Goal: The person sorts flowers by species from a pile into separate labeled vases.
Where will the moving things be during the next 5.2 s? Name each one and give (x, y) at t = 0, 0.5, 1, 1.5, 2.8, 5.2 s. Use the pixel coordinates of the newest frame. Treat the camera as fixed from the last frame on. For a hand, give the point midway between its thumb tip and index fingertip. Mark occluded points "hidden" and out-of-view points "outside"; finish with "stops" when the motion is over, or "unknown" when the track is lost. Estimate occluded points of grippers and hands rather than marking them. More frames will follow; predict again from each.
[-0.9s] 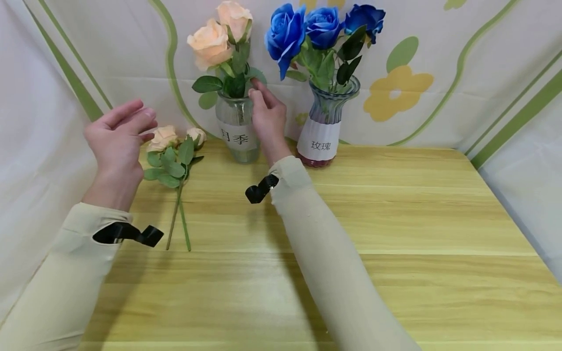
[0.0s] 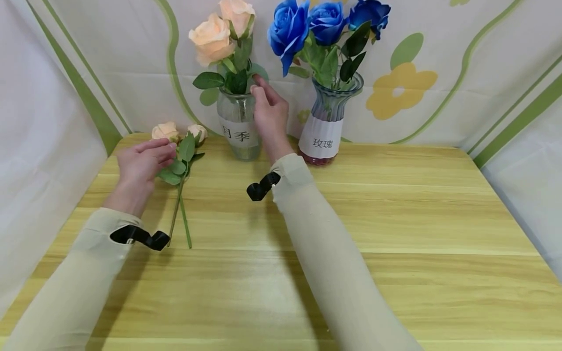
peach rosebud with dark stem: (188, 165) (188, 165) (188, 167) (190, 168) (167, 130) hidden
left hand: (171, 141) (180, 155) (186, 160) (186, 162) (168, 123) unknown

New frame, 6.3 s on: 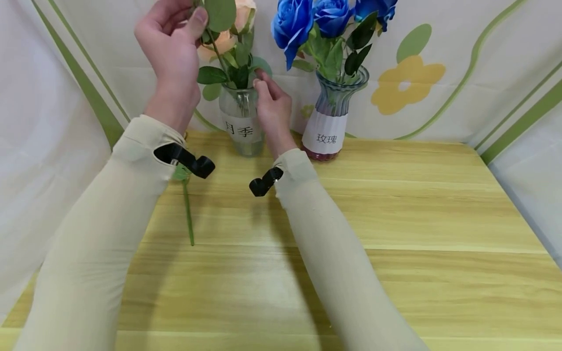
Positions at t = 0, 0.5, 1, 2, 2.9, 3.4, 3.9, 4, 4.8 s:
peach rosebud with dark stem: (209, 29) (225, 51) (225, 53) stops
left hand: outside (219, 35) (226, 48) (227, 59) (188, 72) (164, 96) (155, 119) (153, 120) (176, 146)

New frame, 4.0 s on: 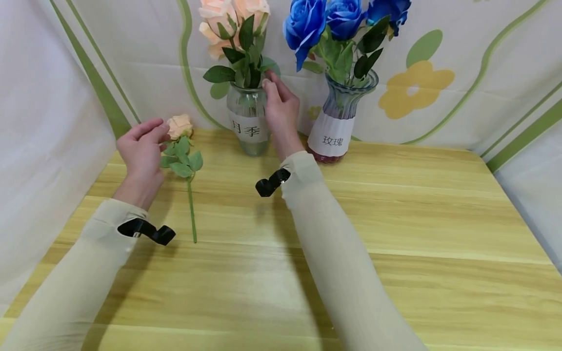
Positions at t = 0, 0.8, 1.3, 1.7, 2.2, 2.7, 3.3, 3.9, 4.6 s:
left hand: (162, 117) (183, 143) (188, 153) (188, 156) (185, 156) (180, 152) (188, 156) (186, 154) unknown

